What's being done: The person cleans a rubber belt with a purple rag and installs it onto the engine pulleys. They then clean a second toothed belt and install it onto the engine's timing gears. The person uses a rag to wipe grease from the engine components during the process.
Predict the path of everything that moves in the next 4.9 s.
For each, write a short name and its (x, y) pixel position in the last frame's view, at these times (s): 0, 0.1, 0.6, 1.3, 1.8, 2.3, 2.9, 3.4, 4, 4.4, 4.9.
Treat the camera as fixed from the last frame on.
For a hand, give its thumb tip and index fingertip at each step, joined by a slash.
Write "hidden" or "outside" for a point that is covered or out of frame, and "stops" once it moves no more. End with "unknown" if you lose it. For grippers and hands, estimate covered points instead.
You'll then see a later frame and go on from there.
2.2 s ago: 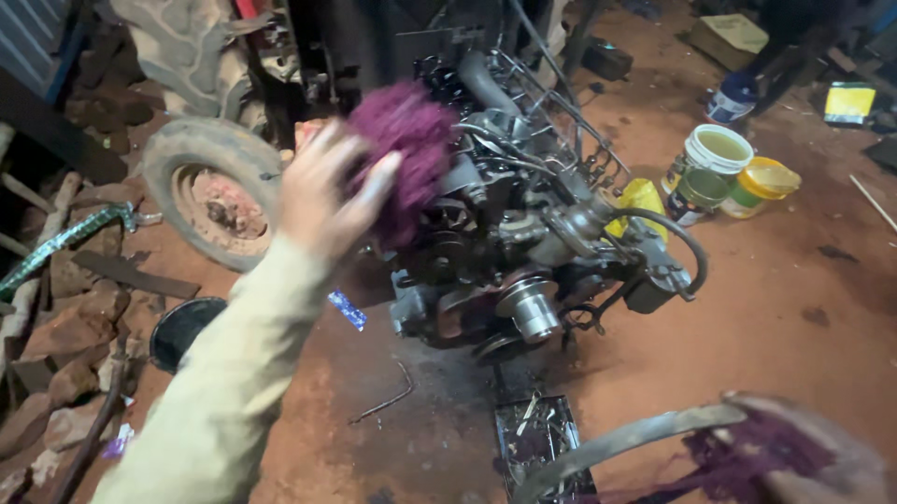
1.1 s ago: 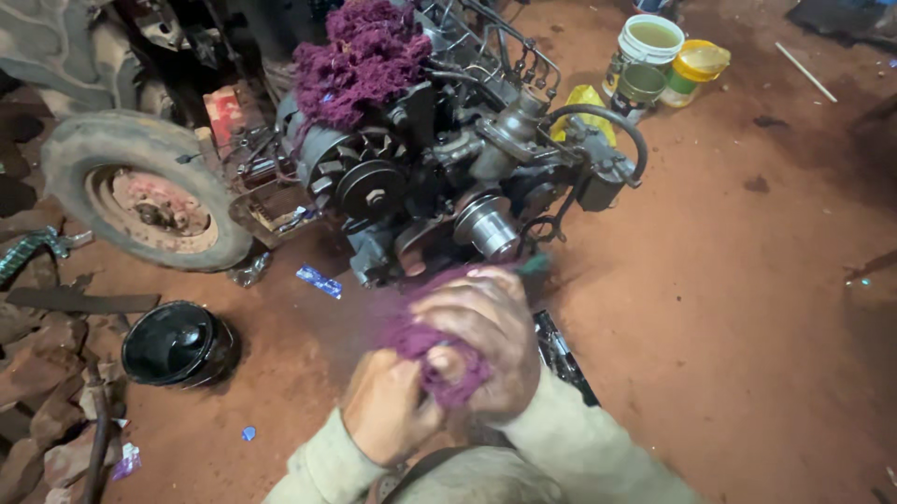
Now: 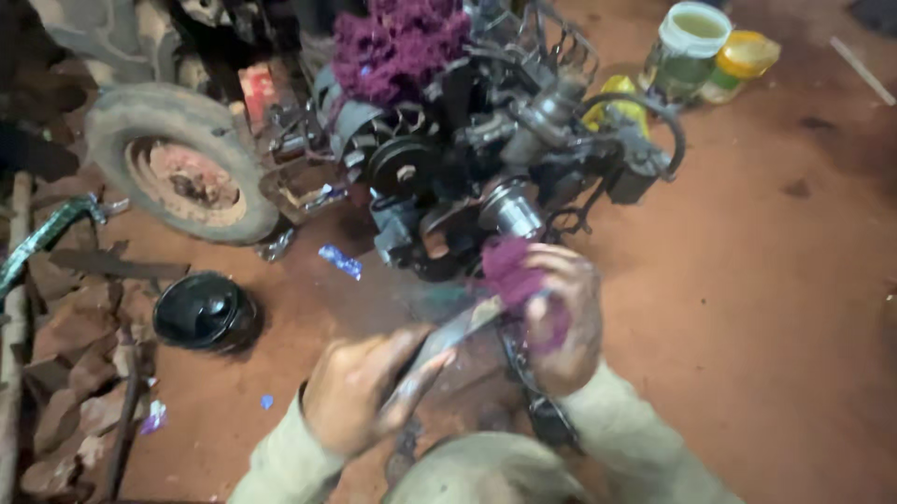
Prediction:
small purple rag with blue bits: (524, 287) (488, 316) (501, 303) (578, 318) (507, 344) (503, 327) (493, 349) (494, 338) (443, 373) (433, 295) (494, 279)
thick black toothed belt: (451, 343) (447, 350) (415, 349) (417, 340) (451, 371) (402, 361) (414, 381) (412, 366) (335, 338) (379, 352) (434, 334)
left hand: (441, 367)/(433, 332) (445, 364)/(438, 330) (386, 356)/(373, 329) (371, 349)/(357, 318) (451, 371)/(447, 336) (353, 366)/(338, 342) (371, 363)/(362, 353) (352, 313)/(330, 318) (352, 308)/(374, 297) (423, 378)/(417, 343) (442, 378)/(431, 342)
right hand: (514, 309)/(526, 285) (458, 353)/(478, 328) (487, 311)/(502, 279) (558, 335)/(577, 288) (478, 354)/(496, 303) (489, 344)/(495, 301) (455, 358)/(463, 311) (462, 344)/(464, 309) (447, 372)/(424, 341) (429, 282)/(408, 254) (490, 251)/(490, 252)

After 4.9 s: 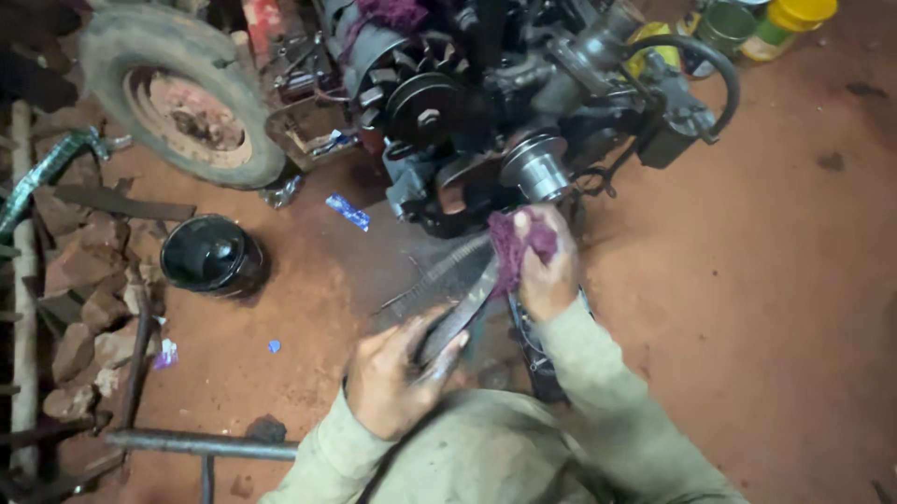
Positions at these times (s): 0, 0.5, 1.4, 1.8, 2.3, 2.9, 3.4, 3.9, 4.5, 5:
small purple rag with blue bits: (519, 245) (498, 356) (636, 167) (706, 234) (573, 416) (521, 365) (526, 355) (534, 353) (605, 300) (590, 282)
thick black toothed belt: (448, 301) (455, 341) (564, 147) (566, 119) stops
thin black toothed belt: hidden (562, 325) (562, 325) (562, 325) (562, 325) (562, 325) (573, 350) (565, 316) (548, 327) (511, 319)
left hand: (455, 349)/(445, 310) (461, 346)/(449, 328) (393, 334)/(364, 305) (498, 315)/(493, 290) (560, 281)/(569, 268) (477, 358)/(468, 341) (444, 317)/(429, 315) (496, 317)/(493, 327) (568, 342)/(564, 328) (552, 352)/(547, 331)
right hand: (517, 214)/(517, 215) (483, 374)/(481, 310) (648, 158)/(651, 157) (719, 226)/(707, 228) (583, 430)/(579, 420) (520, 363)/(529, 362) (525, 355)/(530, 353) (533, 365)/(543, 341) (605, 306)/(610, 281) (586, 275)/(585, 260)

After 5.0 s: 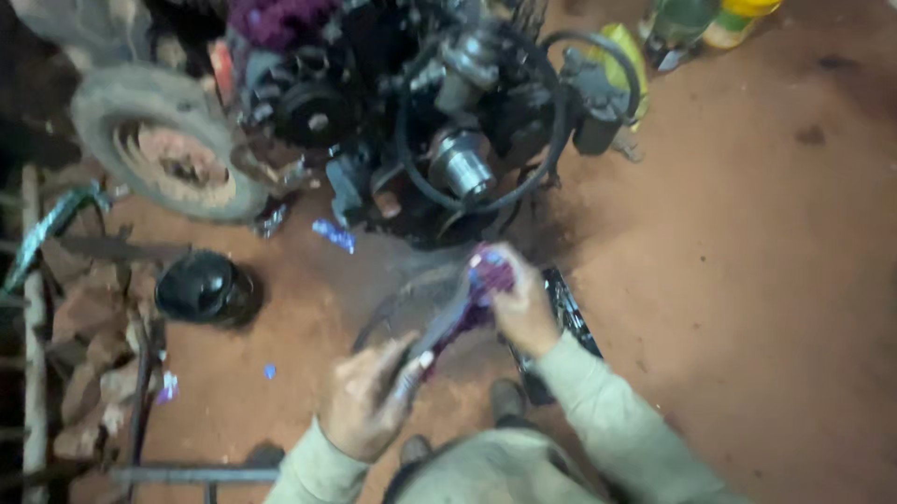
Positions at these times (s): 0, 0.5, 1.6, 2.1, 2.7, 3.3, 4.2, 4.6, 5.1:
small purple rag with blue bits: (484, 283) (355, 386) (376, 302) (483, 231) (582, 353) (278, 310) (336, 365) (347, 355) (586, 213)
thin black toothed belt: (418, 329) hidden (335, 388) (300, 331) (243, 310) (272, 254) (252, 268) (247, 280) (224, 311)
left hand: (422, 364)/(421, 342) (371, 361)/(366, 324) (304, 350)/(277, 330) (164, 312)/(188, 322) (127, 280)/(164, 258) (214, 257)/(262, 226) (124, 278)/(184, 254) (118, 261)/(179, 254) (173, 279)/(193, 270)
right hand: (478, 275)/(478, 259) (342, 414)/(340, 331) (365, 339)/(355, 302) (481, 236)/(487, 207) (472, 311)/(456, 291) (267, 330)/(271, 284) (334, 373)/(331, 349) (345, 382)/(340, 356) (595, 225)/(552, 211)

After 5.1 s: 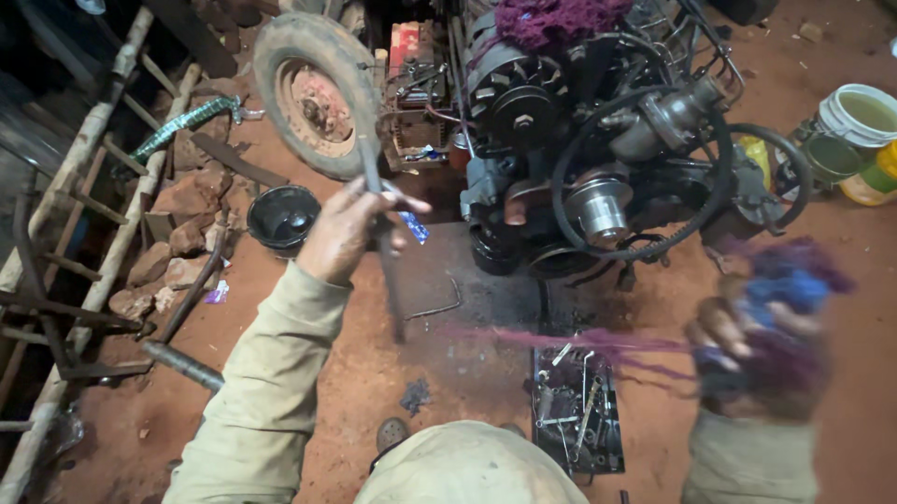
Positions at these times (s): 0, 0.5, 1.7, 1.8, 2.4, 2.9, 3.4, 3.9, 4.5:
small purple rag with blue bits: (785, 308) (810, 289) (386, 344) (418, 323) (571, 277) (548, 277) (594, 280) (547, 305) (519, 248)
thin black toothed belt: (383, 238) (371, 229) (423, 209) (411, 227) (449, 229) (435, 294) (525, 331) (473, 319) hidden
left hand: (383, 193)/(397, 193) (374, 189)/(376, 199) (292, 177)/(351, 195) (287, 186)/(345, 202) (331, 234)/(377, 245) (380, 257)/(398, 254) (477, 345)/(479, 321) (511, 265)/(540, 240) outside
right hand: (791, 321)/(745, 292) (823, 324)/(790, 276) (396, 353)/(402, 326) (422, 337)/(436, 320) (557, 280)/(586, 249) (533, 280)/(539, 260) (586, 260)/(561, 259) (533, 305)/(513, 285) (508, 264)/(509, 213)

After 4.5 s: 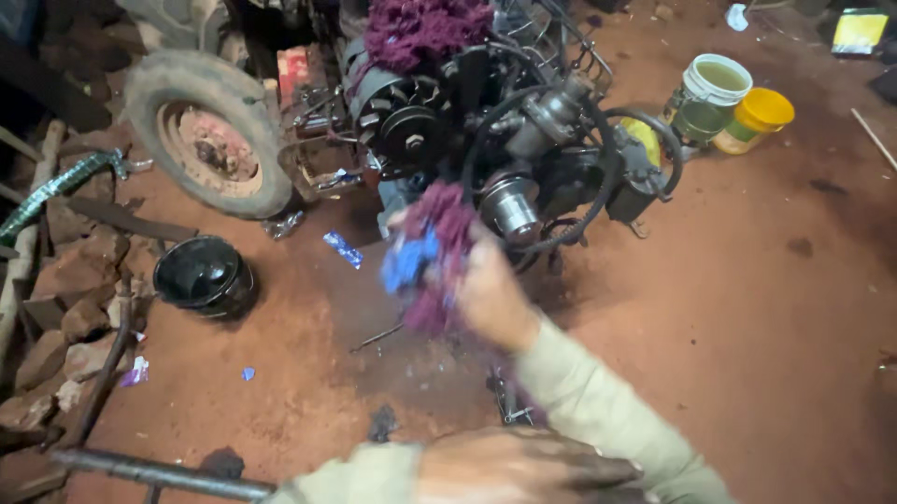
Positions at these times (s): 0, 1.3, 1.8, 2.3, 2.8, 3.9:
small purple rag with blue bits: (429, 259) (354, 348) (413, 285) (391, 330) (355, 358) (429, 302)
thin black toothed belt: hidden (420, 457) (469, 422) (465, 446) (441, 458) (498, 453)
left hand: outside/(621, 495) (289, 357)/(403, 271) (404, 452)/(389, 310) (421, 443)/(396, 333) (367, 383)/(388, 307) (273, 331)/(412, 270)
right hand: (421, 276)/(412, 228) (369, 356)/(352, 332) (415, 293)/(399, 265) (411, 317)/(389, 283) (374, 369)/(358, 341) (425, 280)/(436, 264)

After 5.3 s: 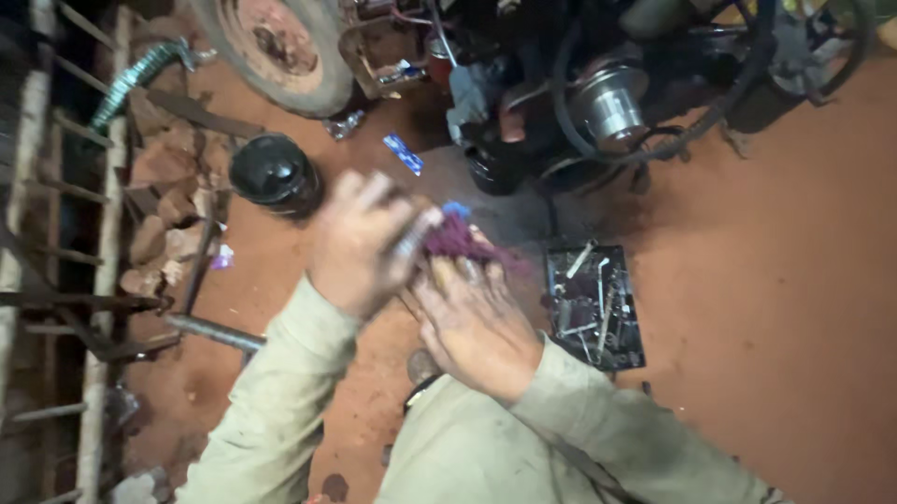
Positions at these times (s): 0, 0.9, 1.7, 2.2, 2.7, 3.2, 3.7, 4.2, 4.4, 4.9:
small purple rag with blue bits: (455, 241) (420, 370) hidden hidden hidden (423, 213) hidden hidden hidden hidden
thick black toothed belt: (662, 59) (662, 59) (662, 59) (640, 65) (686, 29) (818, 136) (757, 308) (661, 358) (650, 335) (652, 320)
thin black toothed belt: (568, 455) hidden (460, 312) (483, 262) (507, 208) (496, 185) (616, 115) (709, 119) (664, 81) (615, 82)
left hand: (434, 222)/(431, 216) (445, 366)/(450, 364) (416, 311)/(420, 287) unknown
right hand: (435, 329)/(421, 278) (402, 358)/(373, 309) (635, 147)/(651, 153) (746, 9)/outside outside outside (758, 289)/(754, 280) (668, 338)/(660, 325) (659, 334)/(654, 324) (660, 302)/(658, 292)

